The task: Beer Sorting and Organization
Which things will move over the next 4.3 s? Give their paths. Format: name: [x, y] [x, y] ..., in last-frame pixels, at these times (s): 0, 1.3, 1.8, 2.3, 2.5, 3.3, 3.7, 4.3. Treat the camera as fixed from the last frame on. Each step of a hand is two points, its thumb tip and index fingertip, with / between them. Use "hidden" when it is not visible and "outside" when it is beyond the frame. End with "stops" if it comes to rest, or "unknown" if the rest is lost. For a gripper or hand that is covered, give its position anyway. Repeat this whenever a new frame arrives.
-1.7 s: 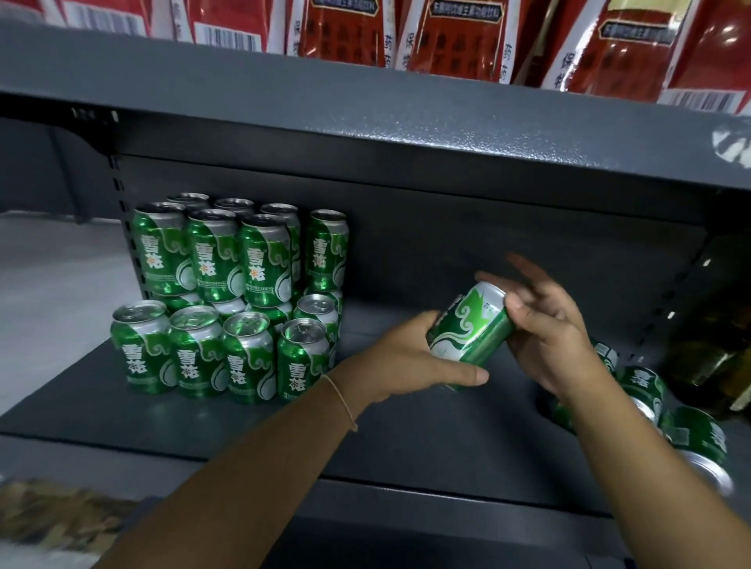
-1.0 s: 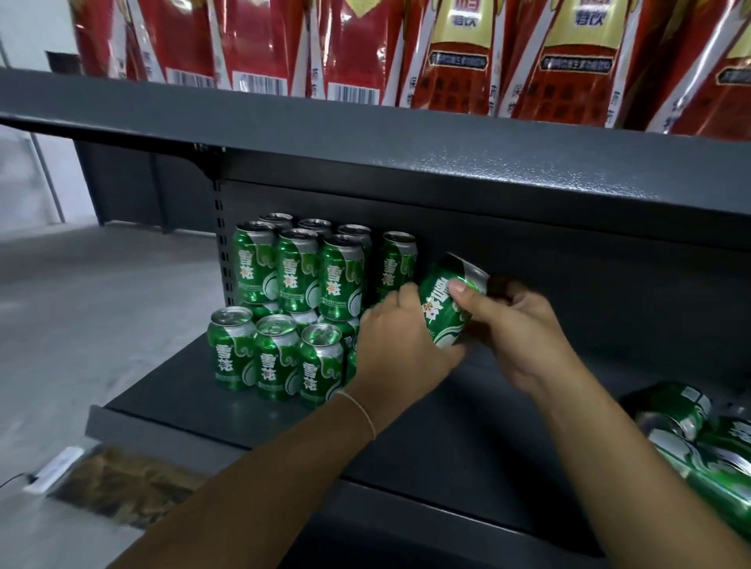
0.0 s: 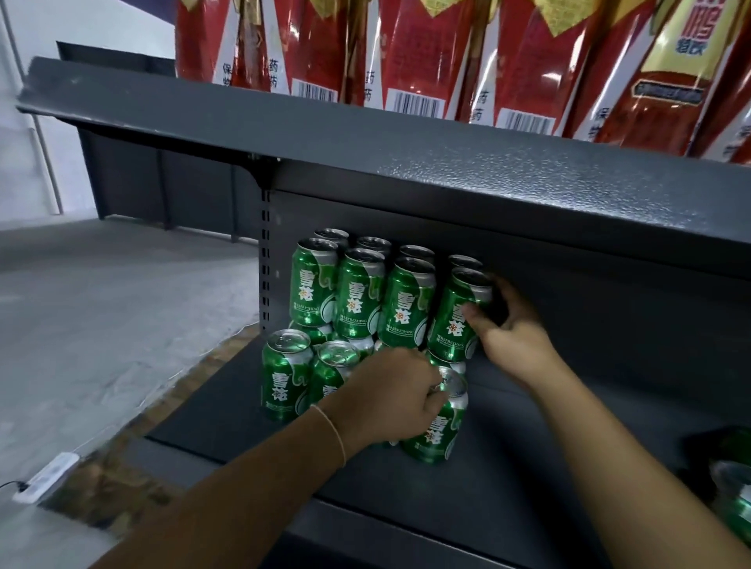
green beer can: [739, 512] [739, 512] [739, 512] outside outside [660, 389] [529, 350] [344, 324]
left hand: [450, 385]/[435, 389] [505, 371]/[481, 372] [691, 439]/[701, 385] [728, 491]/[736, 439] [697, 485]/[704, 436] [671, 453]/[616, 386] [495, 340]/[456, 316] [327, 280]/[308, 247]
right hand: [462, 304]/[482, 272] [555, 341]/[551, 312] outside outside outside [685, 407]/[655, 367] [536, 399]/[532, 334] [319, 362]/[351, 310]

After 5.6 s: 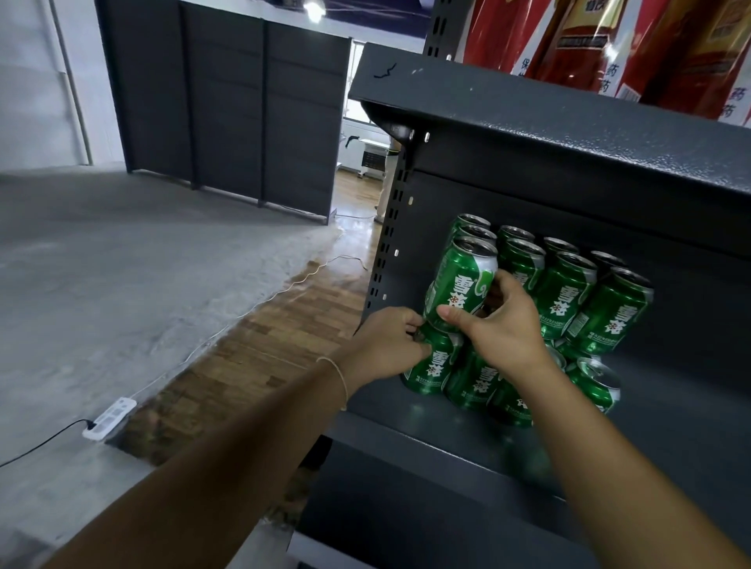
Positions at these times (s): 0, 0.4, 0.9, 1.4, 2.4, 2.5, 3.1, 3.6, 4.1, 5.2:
left hand: [431, 346]/[427, 321] [434, 344]/[428, 323] [433, 345]/[429, 323] [433, 346]/[429, 323] [540, 354]/[562, 332] [591, 369]/[616, 333] outside outside outside outside
right hand: [437, 310]/[471, 278] [441, 309]/[471, 282] [444, 307]/[474, 277] [447, 311]/[470, 285] [592, 337]/[599, 316] [651, 358]/[651, 336] outside outside outside outside

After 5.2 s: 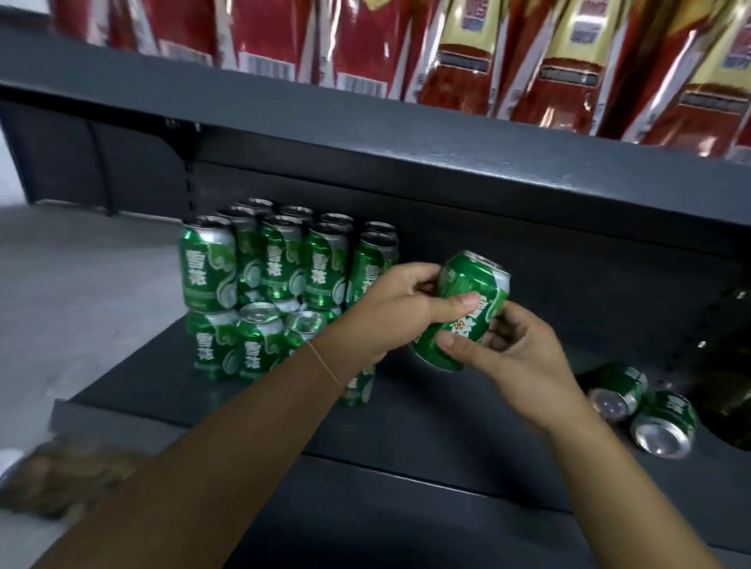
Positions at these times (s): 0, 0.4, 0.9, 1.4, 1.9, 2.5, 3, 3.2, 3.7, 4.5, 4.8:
green beer can: [461, 311] [328, 274] [245, 267] [254, 273] [251, 272] [260, 274] stops
green beer can: [664, 424] [664, 424] [664, 424] [664, 424] [664, 424] [664, 424] [664, 424] [663, 421] [665, 425] [583, 342] [473, 313]
left hand: [473, 301]/[471, 289] [283, 265]/[303, 261] [195, 335]/[224, 326] [204, 359]/[228, 359] [224, 345]/[250, 338] [431, 355]/[456, 319] [587, 398]/[602, 364] [607, 407]/[617, 372] [610, 412]/[620, 380] [583, 397]/[564, 358] [476, 366]/[458, 332]
right hand: [447, 347]/[457, 309] [329, 313]/[352, 281] [245, 287]/[305, 253] [242, 293]/[297, 269] [246, 294]/[298, 257] [494, 326]/[502, 312] [671, 402]/[684, 394] [674, 410]/[702, 415] [664, 408]/[695, 416] [581, 364]/[599, 319] [464, 344]/[482, 293]

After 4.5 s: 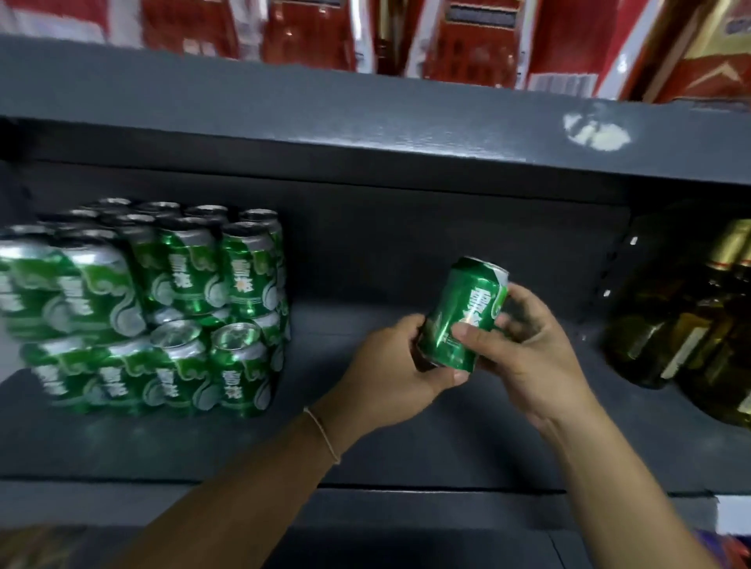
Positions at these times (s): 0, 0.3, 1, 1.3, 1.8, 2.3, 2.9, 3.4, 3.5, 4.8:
green beer can: [464, 314] [337, 301] [181, 276] [172, 286] [170, 288] [164, 289] stops
green beer can: [525, 353] [525, 353] [525, 353] [525, 353] [525, 353] [525, 353] [525, 353] [525, 353] [525, 353] [464, 339]
left hand: [465, 373]/[448, 333] [345, 359]/[328, 323] [110, 368]/[129, 341] [114, 375]/[128, 370] [118, 370]/[139, 352] [117, 369]/[141, 351] [197, 364]/[229, 339] [404, 346]/[424, 307] [430, 347]/[446, 310] [465, 376]/[438, 307]
right hand: [452, 340]/[480, 287] [319, 339]/[349, 276] [140, 315]/[218, 261] [152, 330]/[195, 273] [137, 330]/[206, 266] [142, 330]/[204, 263] [272, 302]/[289, 280] [489, 312]/[505, 300] [519, 324]/[536, 313] [475, 319]/[477, 304]

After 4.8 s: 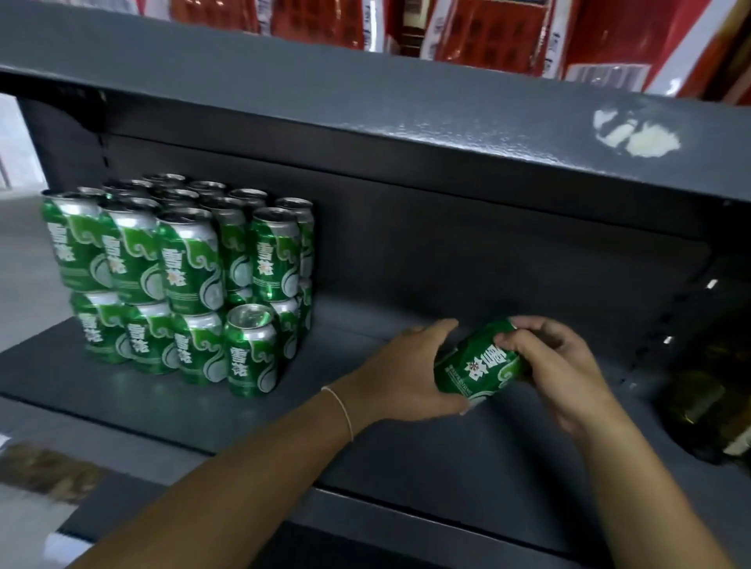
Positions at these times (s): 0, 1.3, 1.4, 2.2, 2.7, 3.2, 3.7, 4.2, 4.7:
green beer can: [482, 361] [251, 276] stops
glass beer bottle with gold foil neck: outside outside outside outside outside outside outside outside [735, 385]
left hand: [472, 400]/[457, 322] [199, 341]/[215, 297] [198, 345]/[215, 297] [191, 343]/[216, 312] [201, 346]/[219, 316] [342, 334]/[367, 311] [636, 355]/[646, 330] [734, 371]/[732, 346] [685, 379]/[683, 352]
right hand: [496, 341]/[501, 325] [237, 294]/[263, 269] [237, 292]/[260, 268] [242, 296]/[254, 272] [222, 287]/[275, 256] [412, 323]/[433, 299] [699, 364]/[698, 336] outside outside

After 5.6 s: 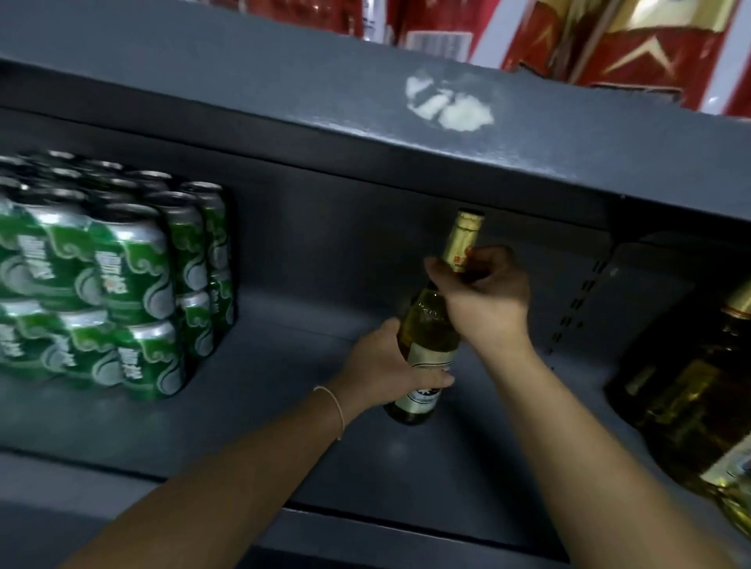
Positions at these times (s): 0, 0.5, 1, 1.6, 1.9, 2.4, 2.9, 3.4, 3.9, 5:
glass beer bottle with gold foil neck: [429, 338] [336, 297] [321, 286] [318, 282] [318, 279] [317, 278] [310, 279] stops
glass beer bottle with gold foil neck: outside outside outside outside outside outside outside outside [750, 420] [492, 357]
left hand: [452, 382]/[421, 341] [344, 329]/[327, 304] [321, 312]/[313, 293] [310, 310]/[301, 294] [302, 312]/[298, 294] [308, 309]/[298, 292] [406, 315]/[390, 316] [680, 383]/[676, 335] [679, 414]/[668, 366] [523, 402]/[487, 352]
right hand: [429, 256]/[452, 260] [314, 220]/[341, 226] [298, 236]/[316, 234] [300, 234]/[313, 236] [304, 252]/[317, 239] [300, 254]/[316, 236] [457, 283]/[462, 271] outside outside [503, 269]/[526, 267]

